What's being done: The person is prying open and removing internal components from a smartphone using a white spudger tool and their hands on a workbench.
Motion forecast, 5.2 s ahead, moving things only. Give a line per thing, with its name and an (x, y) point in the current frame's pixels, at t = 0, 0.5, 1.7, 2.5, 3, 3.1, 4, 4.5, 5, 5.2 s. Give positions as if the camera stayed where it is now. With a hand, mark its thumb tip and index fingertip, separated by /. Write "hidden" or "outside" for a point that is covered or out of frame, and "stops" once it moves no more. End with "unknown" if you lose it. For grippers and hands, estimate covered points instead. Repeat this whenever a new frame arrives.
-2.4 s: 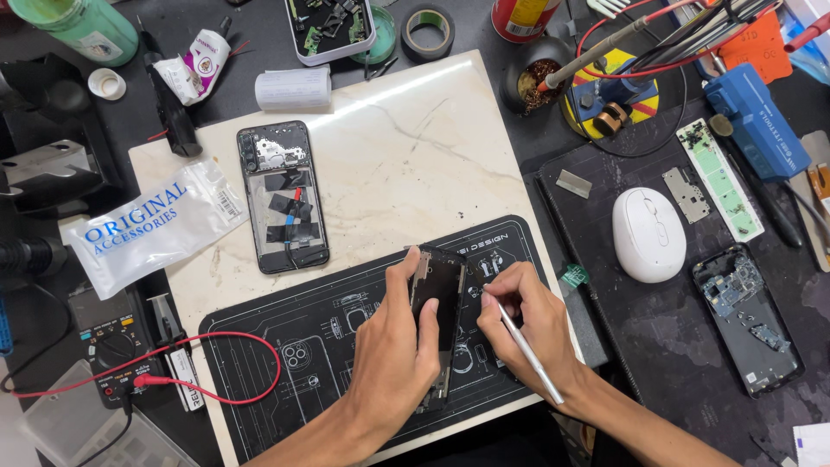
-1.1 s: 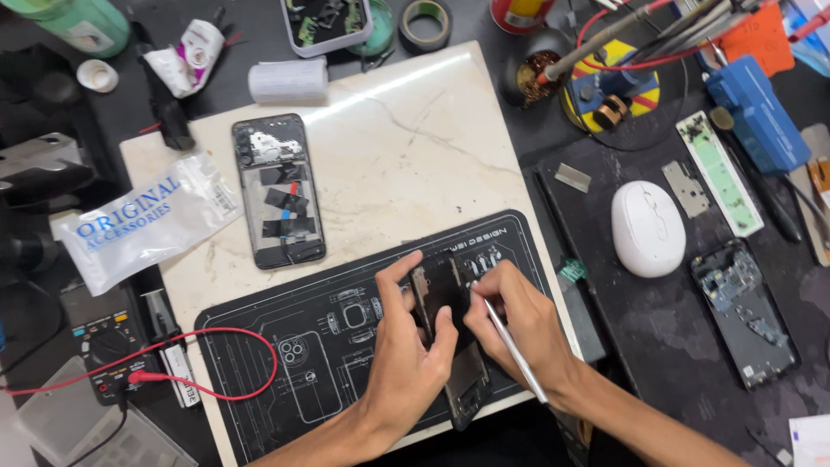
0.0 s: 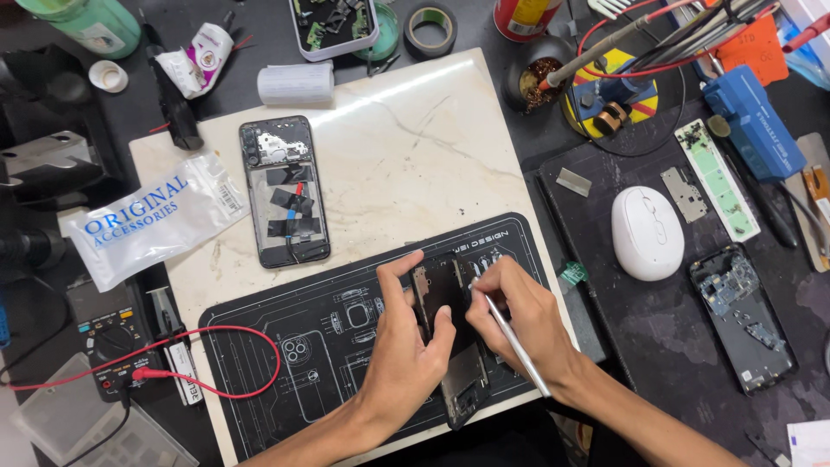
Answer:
black and silver phone midframe: (449, 337) (438, 337) (388, 308) (385, 307) (385, 307) (386, 307) (382, 306) (385, 306) (385, 311) (392, 323)
silver-white craft knife (spudger): (511, 337) (514, 332) (518, 308) (514, 321) (514, 319) (511, 317) (510, 313) (514, 316) (516, 319) (521, 342)
left hand: (448, 310)/(419, 255) (432, 305)/(412, 250) (405, 276)/(405, 231) (404, 277)/(404, 231) (404, 276)/(406, 231) (405, 278)/(406, 230) (399, 278)/(400, 232) (401, 279)/(403, 233) (406, 286)/(414, 238) (413, 295)/(427, 243)

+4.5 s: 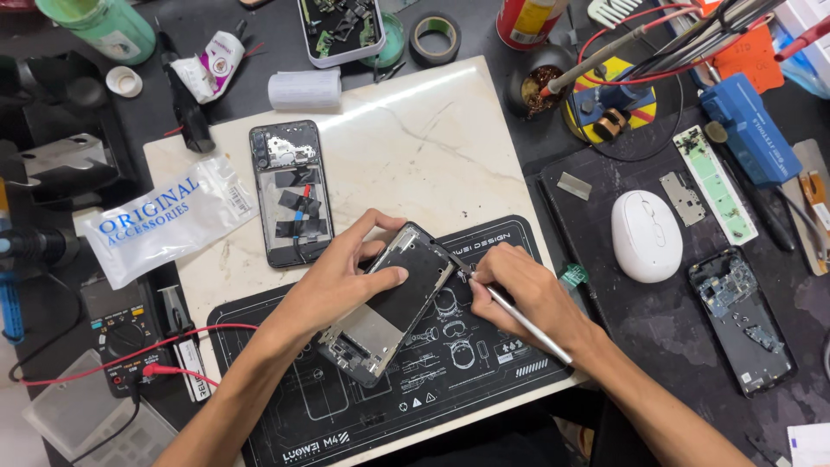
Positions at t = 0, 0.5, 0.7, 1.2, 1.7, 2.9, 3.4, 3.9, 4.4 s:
black and silver phone midframe: (388, 304) (388, 308) (394, 320) (401, 316) (390, 312) (390, 309) (392, 310) (396, 314) (380, 306)
silver-white craft knife (spudger): (514, 313) (515, 316) (521, 339) (513, 331) (493, 309) (502, 296) (508, 306) (500, 317) (496, 307)
left hand: (403, 277)/(406, 232) (408, 283)/(416, 237) (416, 292)/(428, 242) (435, 341)/(397, 248) (425, 351)/(393, 240) (407, 358)/(401, 240) (414, 357)/(401, 238) (418, 358)/(400, 245) (397, 355)/(407, 232)
right hand: (472, 291)/(482, 281) (475, 296)/(484, 283) (478, 312)/(486, 302) (471, 309)/(478, 298) (452, 283)/(460, 272) (457, 284)/(462, 271) (461, 279)/(466, 269) (457, 289)/(461, 274) (457, 294)/(456, 272)

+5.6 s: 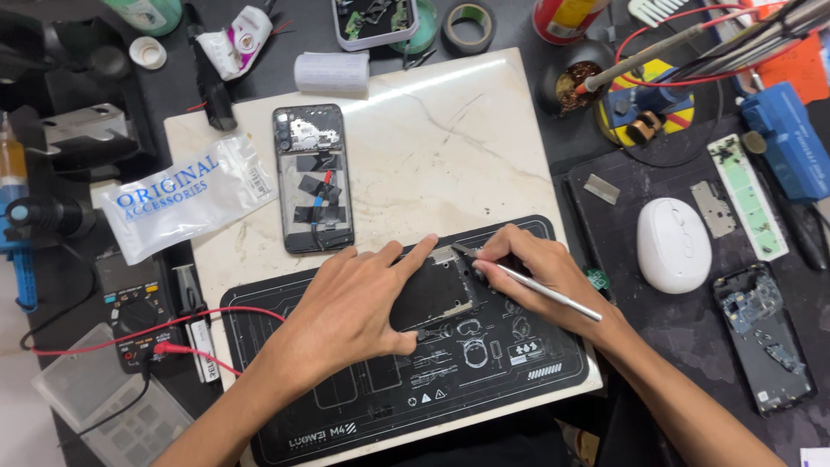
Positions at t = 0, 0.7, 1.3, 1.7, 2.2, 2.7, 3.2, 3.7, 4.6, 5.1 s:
black and silver phone midframe: (396, 300) (407, 302) (412, 316) (417, 316) (417, 315) (432, 299) (431, 294) (429, 296) (419, 259) (421, 279)
silver-white craft knife (spudger): (532, 285) (532, 282) (520, 294) (523, 295) (542, 287) (572, 277) (557, 339) (557, 338) (561, 321) (556, 340)
left hand: (406, 352)/(423, 233) (415, 350)/(446, 241) (420, 369)/(444, 256) (417, 371)/(448, 261) (415, 370)/(455, 269) (433, 313)/(492, 289) (429, 310)/(486, 274) (431, 313)/(484, 279) (428, 284)/(479, 263) (443, 313)/(478, 267)
right hand: (481, 273)/(487, 262) (484, 263)/(483, 248) (495, 280)/(487, 265) (484, 272)/(491, 262) (499, 252)/(507, 255) (543, 246)/(533, 234) (514, 314)/(525, 303) (516, 313)/(527, 305) (519, 306)/(527, 298) (513, 310)/(528, 305)

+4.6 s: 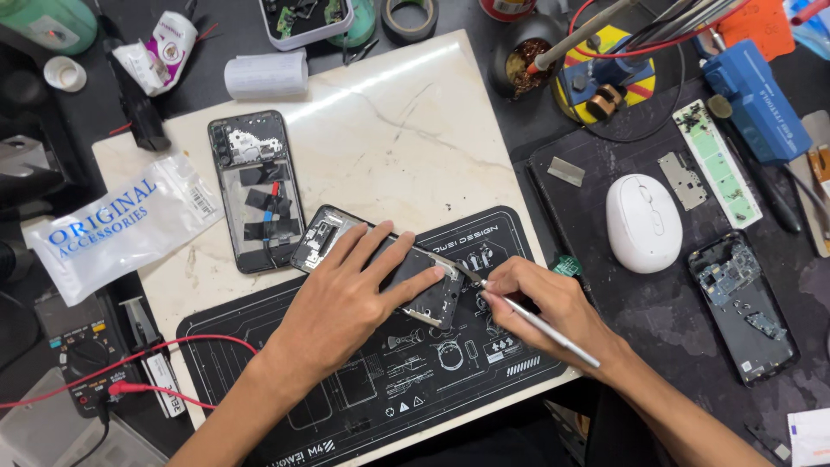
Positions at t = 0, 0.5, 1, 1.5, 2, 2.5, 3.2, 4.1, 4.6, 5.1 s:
black and silver phone midframe: (379, 267) (382, 288) (379, 269) (379, 265) (378, 264) (382, 284) (381, 258) (382, 249) (385, 258) (384, 250)
silver-white craft knife (spudger): (532, 318) (528, 338) (531, 335) (527, 334) (534, 324) (539, 330) (535, 334) (534, 334) (525, 340) (525, 334)
left hand: (391, 292)/(442, 265) (409, 321)/(440, 270) (396, 300)/(439, 263) (392, 289)/(440, 263) (391, 291)/(439, 262) (410, 313)/(440, 267) (400, 288)/(438, 262) (395, 281)/(430, 263) (409, 296)/(438, 267) (394, 283)/(430, 263)

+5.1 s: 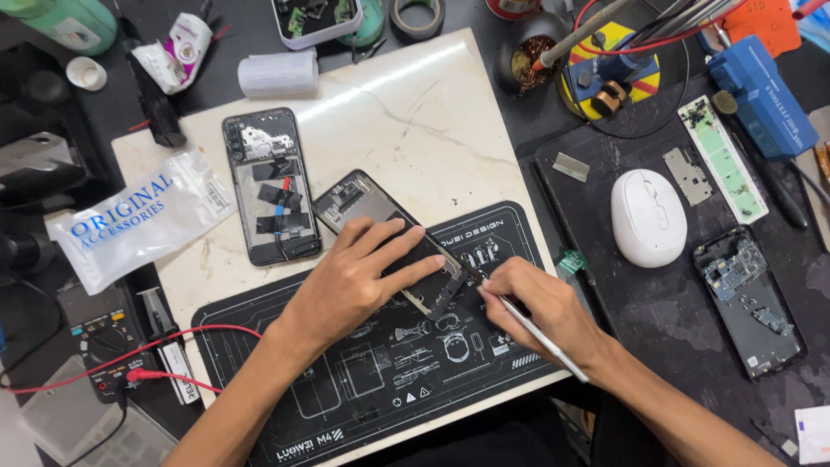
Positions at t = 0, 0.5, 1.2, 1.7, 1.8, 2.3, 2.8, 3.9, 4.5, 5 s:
silver-white craft knife (spudger): (529, 327) (529, 333) (524, 334) (536, 338) (520, 343) (518, 342) (518, 331) stops
left hand: (401, 276)/(437, 257) (411, 282)/(444, 258) (401, 277)/(437, 258) (413, 285)/(439, 260) (416, 287)/(439, 260) (407, 285)/(435, 260) (386, 279)/(435, 264) (391, 277)/(440, 254) (387, 281)/(421, 265) (391, 282)/(421, 264)

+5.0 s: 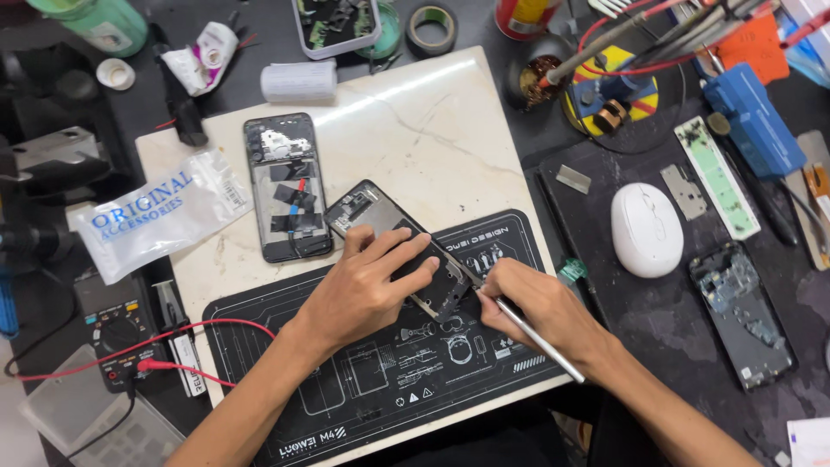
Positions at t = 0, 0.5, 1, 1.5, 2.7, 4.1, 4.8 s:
right hand: (479, 306)/(492, 297) (481, 311)/(493, 300) (479, 309)/(491, 298) (482, 291)/(486, 281) (487, 308)/(495, 297) stops

